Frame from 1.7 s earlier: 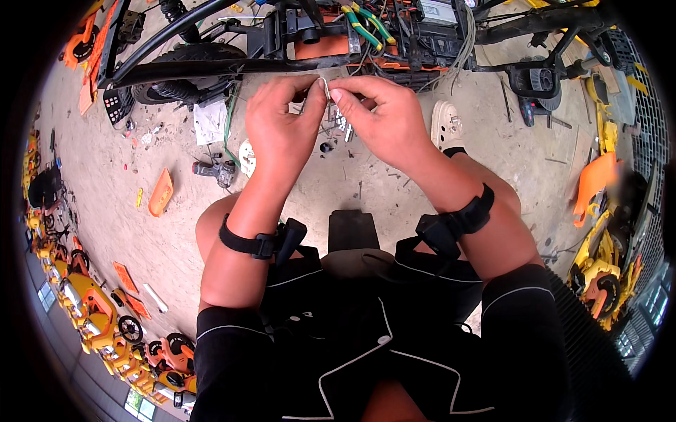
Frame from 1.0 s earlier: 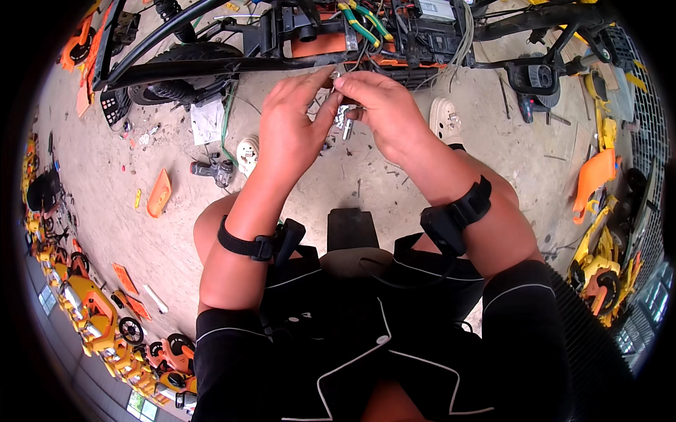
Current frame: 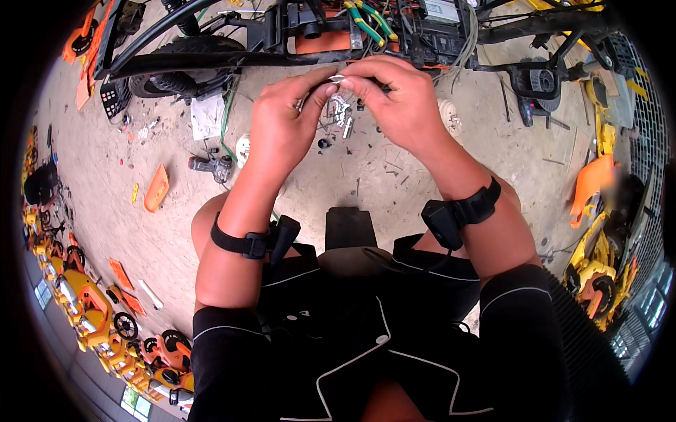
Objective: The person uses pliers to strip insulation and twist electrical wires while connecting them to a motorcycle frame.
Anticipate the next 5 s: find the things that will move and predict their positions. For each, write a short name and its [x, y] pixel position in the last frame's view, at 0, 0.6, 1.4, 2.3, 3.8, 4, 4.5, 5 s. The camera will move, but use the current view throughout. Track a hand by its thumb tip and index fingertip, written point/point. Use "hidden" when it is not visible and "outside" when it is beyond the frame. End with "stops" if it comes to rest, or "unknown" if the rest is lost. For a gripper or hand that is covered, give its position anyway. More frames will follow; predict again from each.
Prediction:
short silver wire piece: [337, 78] [339, 80] [338, 87] [328, 115] [258, 413] [265, 404] outside outside
left hand: [333, 88]/[333, 71] [328, 90]/[325, 80] [332, 97]/[328, 90] [320, 123]/[317, 123] [252, 405]/[258, 395] [266, 404]/[264, 394] [244, 387]/[237, 390] outside/[251, 421]
right hand: [346, 81]/[349, 71] [351, 81]/[353, 74] [351, 94]/[352, 79] [353, 120]/[349, 99] outside [277, 414]/[277, 407] [276, 411]/[292, 402] outside

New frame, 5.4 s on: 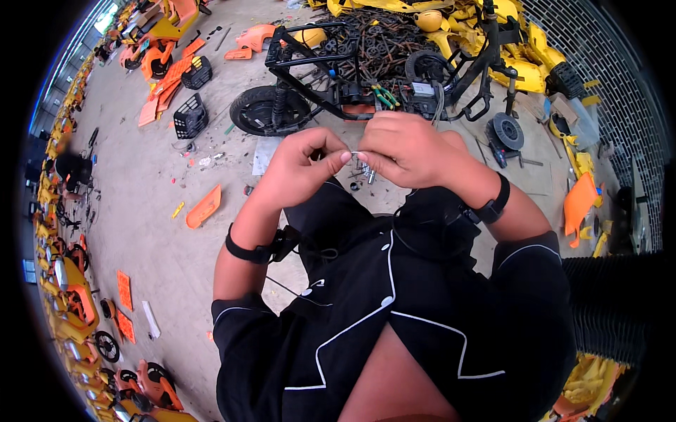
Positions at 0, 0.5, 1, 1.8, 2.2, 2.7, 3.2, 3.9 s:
short silver wire piece: [354, 155] [331, 167] [349, 147] [371, 143] [373, 150] [373, 155] [374, 160] [375, 166]
left hand: [347, 161]/[341, 162] [316, 177]/[320, 172] [341, 153]/[338, 158] [371, 149]/[367, 151] [371, 159]/[370, 156] [350, 165]/[364, 161] [373, 172]/[375, 179] [359, 174]/[363, 170]
right hand: [367, 160]/[371, 151] [341, 157]/[348, 172] [367, 156]/[360, 132] [383, 147]/[378, 135] [382, 153]/[384, 146] [379, 151]/[379, 161] [393, 173]/[388, 162] [378, 159]/[379, 169]

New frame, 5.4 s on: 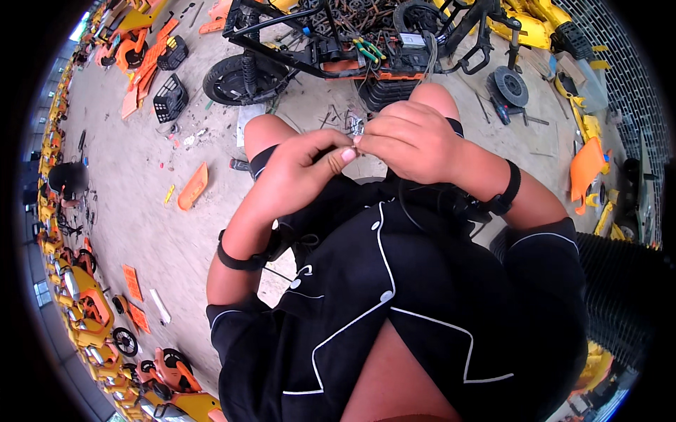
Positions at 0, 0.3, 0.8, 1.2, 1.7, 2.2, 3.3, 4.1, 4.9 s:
short silver wire piece: [355, 146] [351, 140] [345, 149] [329, 155] [324, 145] [340, 95] [317, 37] [325, 52] [325, 61]
green and yellow handled pliers: [365, 49] [365, 49] [365, 49] [365, 49] [365, 49] [365, 49] [364, 46] [351, 62] [343, 77]
left hand: [355, 155]/[352, 152] [348, 150]/[340, 142] [338, 155]/[332, 148] [319, 155]/[310, 156] [323, 157]/[310, 140] [337, 99]/[334, 90] [314, 38]/[320, 38] [325, 56]/[322, 55] [326, 64]/[323, 63]
right hand: [377, 150]/[366, 140] [381, 148]/[370, 136] [361, 150]/[359, 138] [336, 161]/[344, 152] [336, 150]/[339, 135] [342, 99]/[344, 94] [363, 56]/[379, 47] [354, 72]/[346, 64] [350, 96]/[344, 77]

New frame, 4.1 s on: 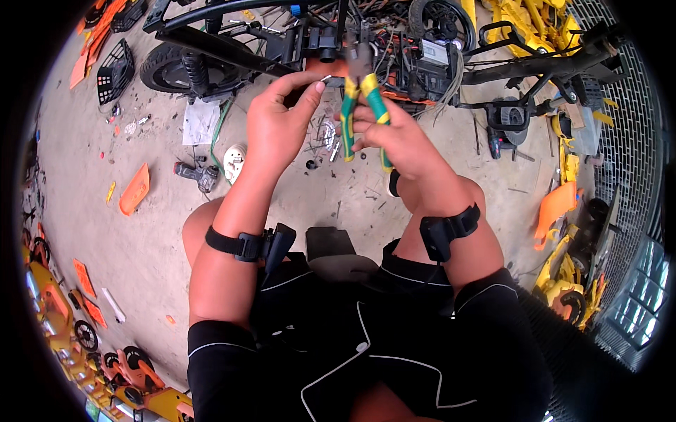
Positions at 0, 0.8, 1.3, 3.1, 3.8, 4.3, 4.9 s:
short silver wire piece: [325, 78] [321, 93] [316, 97] [332, 90] [329, 88] [327, 91] [284, 82]
green and yellow handled pliers: [363, 101] [343, 117] [344, 115] [358, 122] [353, 121] [353, 121] [421, 93]
left hand: [324, 87]/[318, 79] [321, 99]/[316, 94] [318, 101]/[310, 96] [338, 102]/[327, 84] [328, 96]/[324, 94] [323, 94]/[324, 97] [282, 87]/[286, 88]
right hand: [366, 128]/[352, 101] [349, 160]/[344, 117] [349, 149]/[350, 111] [346, 139]/[342, 140] [347, 142]/[344, 137] [348, 144]/[347, 136] [406, 104]/[394, 99]

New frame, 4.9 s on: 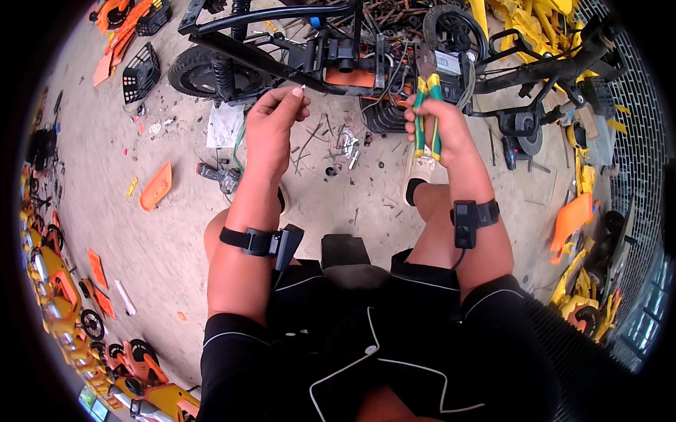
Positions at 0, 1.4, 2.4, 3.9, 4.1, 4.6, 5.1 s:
short silver wire piece: [302, 88] [338, 99] [329, 97] hidden hidden hidden hidden
green and yellow handled pliers: [428, 99] [356, 128] [352, 124] [342, 130] [355, 143] [353, 181] [347, 196]
left hand: [300, 92]/[303, 94] [337, 103]/[333, 99] [330, 103]/[325, 98] [320, 113]/[315, 118] [329, 127]/[324, 132] [336, 170]/[335, 175] [334, 185]/[329, 183]
right hand: [413, 109]/[403, 105] [354, 154]/[345, 141] [343, 145]/[341, 134] [342, 149]/[351, 139] [352, 165]/[360, 157] [354, 202]/[356, 200] [356, 212]/[360, 202]

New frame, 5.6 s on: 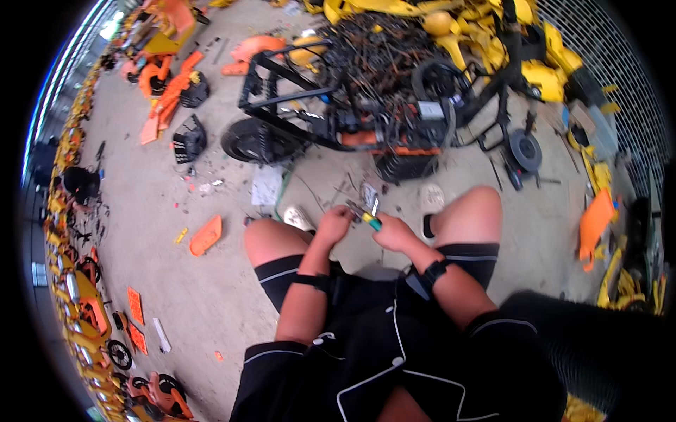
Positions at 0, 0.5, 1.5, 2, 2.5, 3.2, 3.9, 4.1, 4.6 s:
green and yellow handled pliers: [369, 218] [380, 217] [396, 219] [402, 218] [416, 220] [394, 210] [363, 171] [366, 168] [360, 164]
left hand: [355, 209]/[355, 213] [358, 204]/[359, 207] [255, 203]/[172, 154] unknown
right hand: [379, 230]/[380, 220] [380, 230]/[377, 225] [387, 218]/[388, 223] [387, 222]/[389, 227] [399, 218]/[399, 222] [389, 209]/[390, 211] [369, 190]/[368, 187] [369, 181]/[371, 175] [363, 175]/[367, 163]

